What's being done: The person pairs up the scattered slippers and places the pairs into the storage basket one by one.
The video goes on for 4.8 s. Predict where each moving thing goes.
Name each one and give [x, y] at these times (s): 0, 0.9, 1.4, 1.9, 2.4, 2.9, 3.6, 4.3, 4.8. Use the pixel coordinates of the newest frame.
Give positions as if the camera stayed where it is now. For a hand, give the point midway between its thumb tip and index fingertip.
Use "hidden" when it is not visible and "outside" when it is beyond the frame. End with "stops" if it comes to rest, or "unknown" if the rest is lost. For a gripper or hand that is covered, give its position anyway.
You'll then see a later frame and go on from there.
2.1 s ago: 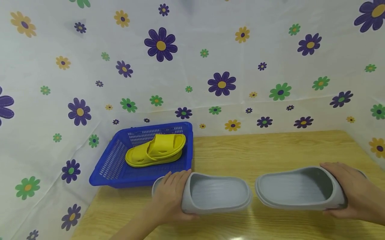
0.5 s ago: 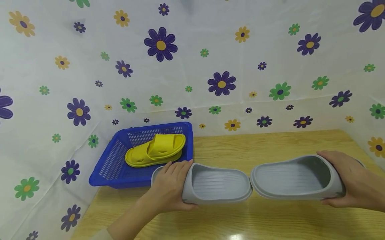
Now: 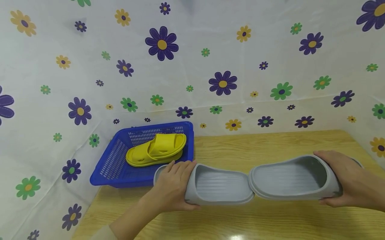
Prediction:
gray slipper: [204, 185] [208, 183] [211, 182] [214, 180] [215, 179] [216, 178] [217, 180] [220, 182] [222, 180]
gray slipper: [304, 178] [299, 175] [296, 174] [290, 172] [284, 171] [278, 171] [273, 173] [269, 176] [265, 176]
left hand: [192, 181] [198, 179] [201, 177] [204, 176] [206, 175] [208, 174] [212, 176] [215, 177] [217, 176]
right hand: [300, 174] [296, 170] [292, 168] [286, 167] [279, 165] [274, 165] [269, 168] [264, 171] [260, 171]

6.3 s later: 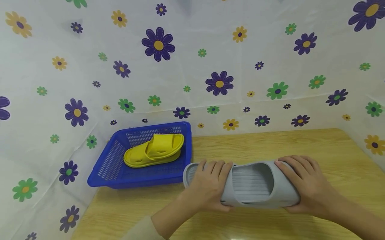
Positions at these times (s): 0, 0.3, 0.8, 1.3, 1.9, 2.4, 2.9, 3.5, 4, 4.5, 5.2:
left hand: [224, 181] [225, 182] [219, 186] [211, 187] [213, 185] [211, 184] [212, 185] [215, 185] [215, 185] stops
right hand: [267, 178] [267, 180] [271, 181] [271, 180] [271, 181] [273, 179] [272, 180] [268, 180] [264, 180] [260, 180] [261, 177]

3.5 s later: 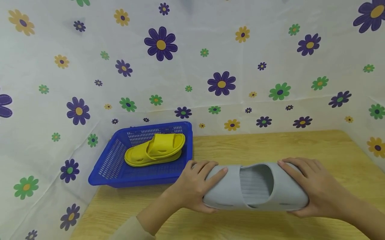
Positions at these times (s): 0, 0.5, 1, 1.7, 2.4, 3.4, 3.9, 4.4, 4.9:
gray slipper: [234, 188] [234, 188] [234, 188] [236, 186] [226, 176] [204, 174] [197, 172] [188, 170] [178, 169]
gray slipper: [266, 187] [263, 187] [261, 187] [263, 185] [251, 175] [227, 171] [217, 169] [208, 167] [197, 166]
left hand: [216, 185] [216, 186] [217, 186] [219, 184] [211, 179] [203, 174] [197, 171] [189, 167] [180, 166]
right hand: [270, 182] [265, 181] [261, 182] [263, 179] [253, 171] [232, 168] [224, 167] [214, 165] [204, 163]

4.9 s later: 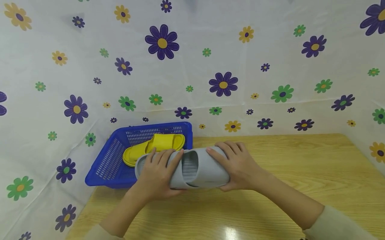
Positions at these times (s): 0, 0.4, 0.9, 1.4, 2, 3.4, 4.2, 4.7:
gray slipper: [178, 171] [169, 169] [157, 167] [144, 166] [131, 162] [133, 160] [136, 165] [136, 165]
gray slipper: [197, 168] [188, 165] [177, 162] [164, 161] [153, 157] [153, 157] [154, 160] [154, 160]
left hand: [179, 168] [172, 164] [161, 162] [148, 161] [136, 157] [136, 155] [140, 154] unknown
right hand: [205, 166] [197, 164] [187, 163] [183, 163] [178, 170] [175, 182] unknown

